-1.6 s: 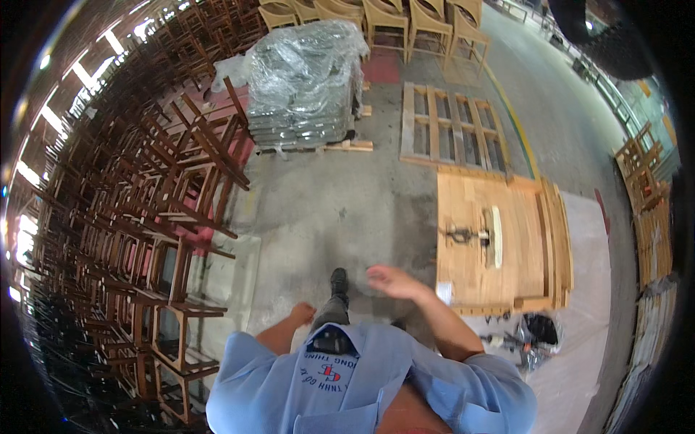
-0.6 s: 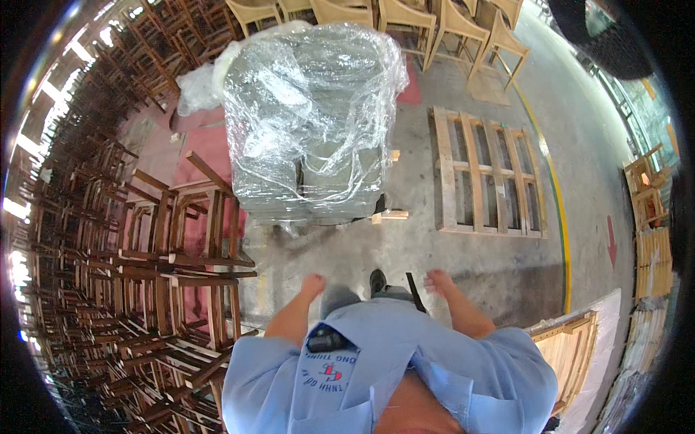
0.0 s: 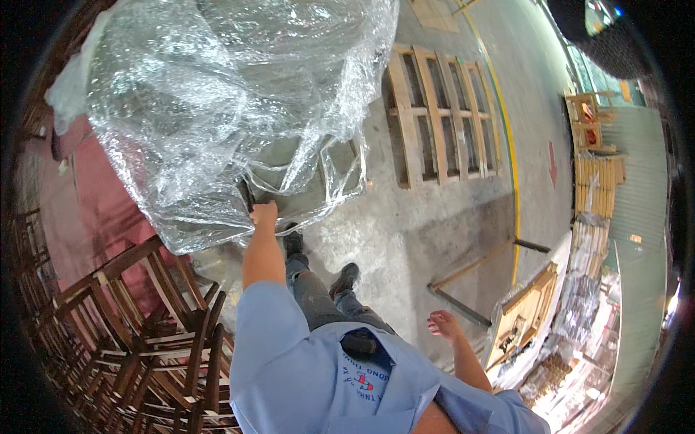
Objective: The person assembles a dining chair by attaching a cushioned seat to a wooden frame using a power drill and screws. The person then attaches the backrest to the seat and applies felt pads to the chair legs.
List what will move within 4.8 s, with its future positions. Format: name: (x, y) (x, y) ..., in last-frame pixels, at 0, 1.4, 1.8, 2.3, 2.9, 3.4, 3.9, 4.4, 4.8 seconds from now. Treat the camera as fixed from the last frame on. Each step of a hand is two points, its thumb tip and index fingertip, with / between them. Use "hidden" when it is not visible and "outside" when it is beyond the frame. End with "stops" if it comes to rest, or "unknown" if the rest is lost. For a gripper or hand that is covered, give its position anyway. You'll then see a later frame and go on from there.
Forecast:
grey-green chair cushion: (201, 190) (239, 208) (215, 219) (147, 244) (401, 313) (439, 380) (524, 393) (523, 366) (520, 336)
left hand: (275, 204)/(262, 206) (229, 267)/(223, 255) (290, 381)/(278, 349) outside/(230, 432) (435, 393)/(431, 373) (459, 422)/(459, 408) (506, 389)/(517, 378) (538, 355)/(544, 358) (530, 333)/(538, 336)
right hand: (432, 317)/(430, 315) (389, 330)/(386, 328) (412, 341)/(408, 337) (421, 326)/(416, 321) (423, 339)/(402, 331) (407, 411)/(408, 399) (478, 423)/(483, 419) (521, 385)/(523, 372) (518, 368)/(518, 356)

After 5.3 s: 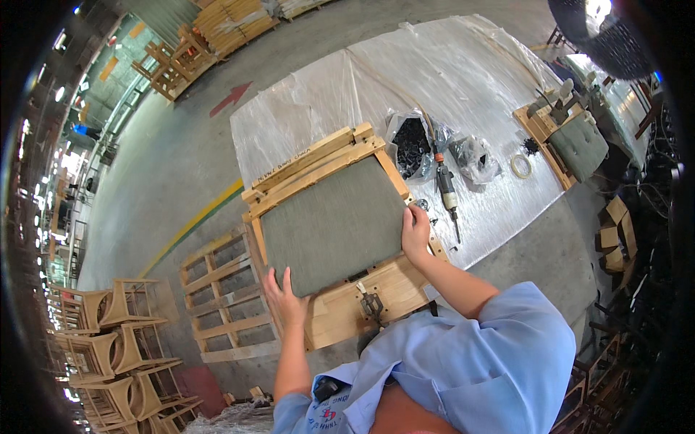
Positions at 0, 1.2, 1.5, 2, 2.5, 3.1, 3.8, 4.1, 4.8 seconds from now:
grey-green chair cushion: (331, 226) (334, 225) (330, 218) (336, 215) (336, 206) (329, 221) (333, 216) stops
left hand: (311, 295)/(288, 270) (319, 275)/(324, 283) (321, 279)/(305, 280) (312, 247)/(301, 240) (316, 250)/(303, 241) (333, 257)/(324, 253) (335, 249)/(329, 248) stops
right hand: (403, 212)/(408, 208) (378, 246)/(384, 241) (397, 248)/(401, 240) (365, 234)/(365, 221) (354, 255)/(362, 252) (360, 251)/(365, 250) (370, 333)/(368, 323) (366, 282)/(371, 268) (358, 268)/(367, 252)

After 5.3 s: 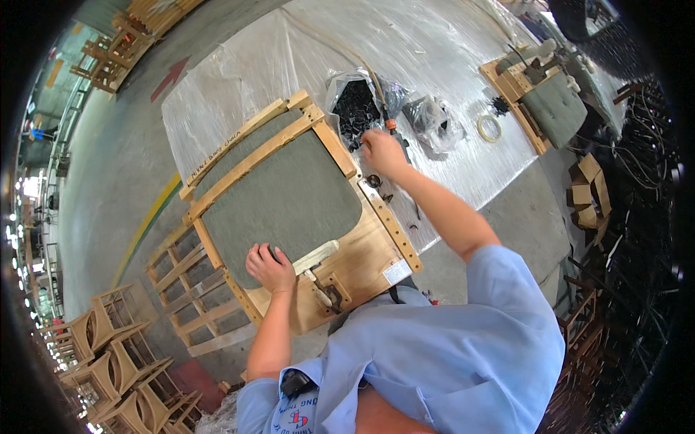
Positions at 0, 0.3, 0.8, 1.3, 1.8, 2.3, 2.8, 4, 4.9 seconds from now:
small black metal bracket: hidden hidden (352, 121) (278, 168) stops
small black metal bracket: hidden hidden hidden (273, 221) (269, 231) (253, 202) stops
left hand: (277, 250)/(267, 246) (276, 253)/(266, 248) (279, 255)/(269, 249) (276, 246)/(264, 242) (277, 217)/(268, 214) (260, 196)/(252, 193) (321, 208)/(320, 206) (344, 215)/(350, 209) (329, 215)/(335, 208)
right hand: (366, 147)/(366, 142) (357, 133)/(352, 129) (349, 121)/(350, 121) (334, 159)/(336, 157) (426, 227)/(428, 221) (400, 210)/(399, 203) (393, 206)/(397, 204) (408, 220)/(405, 217) (396, 213)/(397, 218)

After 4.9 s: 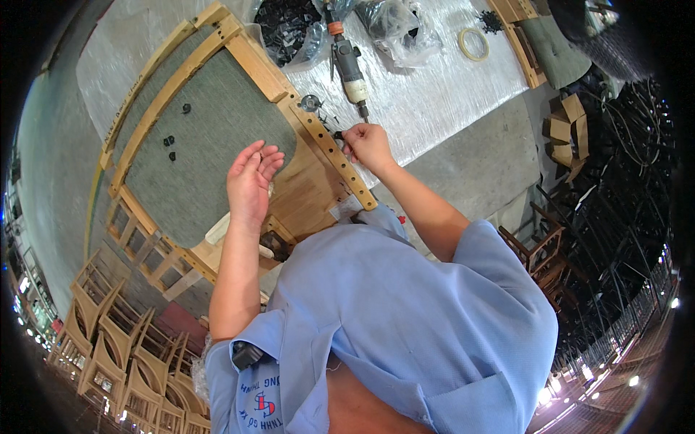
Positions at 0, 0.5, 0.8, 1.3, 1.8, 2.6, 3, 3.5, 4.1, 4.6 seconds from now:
pneumatic screwdriver with orange collar: (347, 67) (347, 67) (347, 67) (350, 67) (348, 65) hidden (169, 321) (177, 264) (159, 117) (178, 62)
small dark screw: hidden hidden hidden hidden hidden hidden (209, 206) (183, 192) (159, 136) (183, 103)
small dark screw: hidden (258, 156) (257, 154) hidden hidden hidden (188, 168) stops
left hand: (255, 154)/(262, 143) (249, 150)/(261, 141) (247, 151)/(260, 139) (238, 149)/(244, 137) (189, 160)/(187, 157) (202, 168)/(199, 160) (183, 190)/(202, 187) (191, 173)/(208, 171) (198, 122)/(209, 127) (197, 112)/(193, 108)
right hand: (343, 137)/(345, 142) (347, 126)/(348, 135) (346, 124)/(347, 135) (346, 91)/(361, 75) (336, 88)/(348, 80) (438, 293)/(361, 313) (233, 224)/(214, 187) (247, 187)/(229, 146) (235, 116)/(232, 83) (249, 90)/(249, 59)

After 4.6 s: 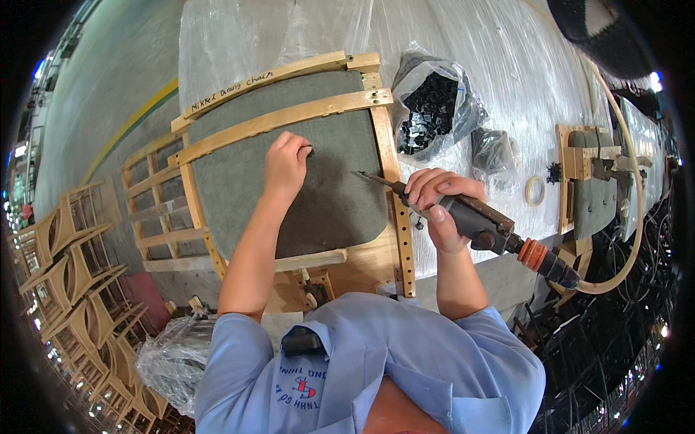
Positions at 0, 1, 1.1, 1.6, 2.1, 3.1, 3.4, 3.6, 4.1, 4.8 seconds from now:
pneumatic screwdriver with orange collar: (472, 218) (461, 209) (458, 201) (408, 99) (384, 97) hidden hidden hidden hidden hidden
small black metal bracket: (309, 152) (334, 118) (335, 118) (335, 118) (335, 119) hidden hidden hidden hidden hidden
left hand: (309, 148)/(307, 142) (332, 118)/(330, 100) (332, 117)/(331, 99) (333, 118)/(334, 102) (334, 117)/(332, 104) (331, 107)/(323, 105) (332, 103)/(321, 102) (332, 99)/(320, 102) (330, 104)/(321, 101) (294, 134)/(289, 123)
right hand: (431, 211)/(445, 188) (421, 199)/(436, 178) (418, 187)/(435, 166) (356, 96)/(367, 78) (334, 99)/(342, 81) unknown

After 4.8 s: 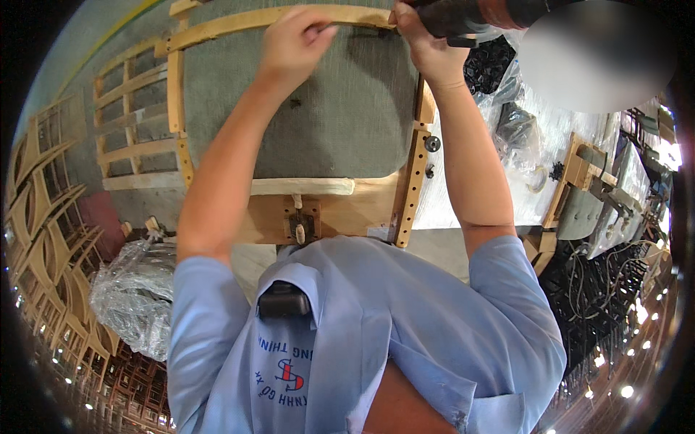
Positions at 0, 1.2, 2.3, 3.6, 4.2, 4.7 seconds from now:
pneumatic screwdriver with orange collar: hidden (503, 186) (497, 175) (483, 147) (483, 138) (389, 5)
small black metal bracket: hidden (291, 63) (303, 48) (291, 25) (290, 25) (296, 29)
small dark screw: hidden (304, 120) (341, 131) (303, 104) (322, 95) hidden
left hand: (334, 34)/(330, 21) (285, 123)/(295, 118) (295, 59)/(304, 50) (293, 28)/(285, 21) (293, 28)/(289, 14) (296, 28)/(296, 10)

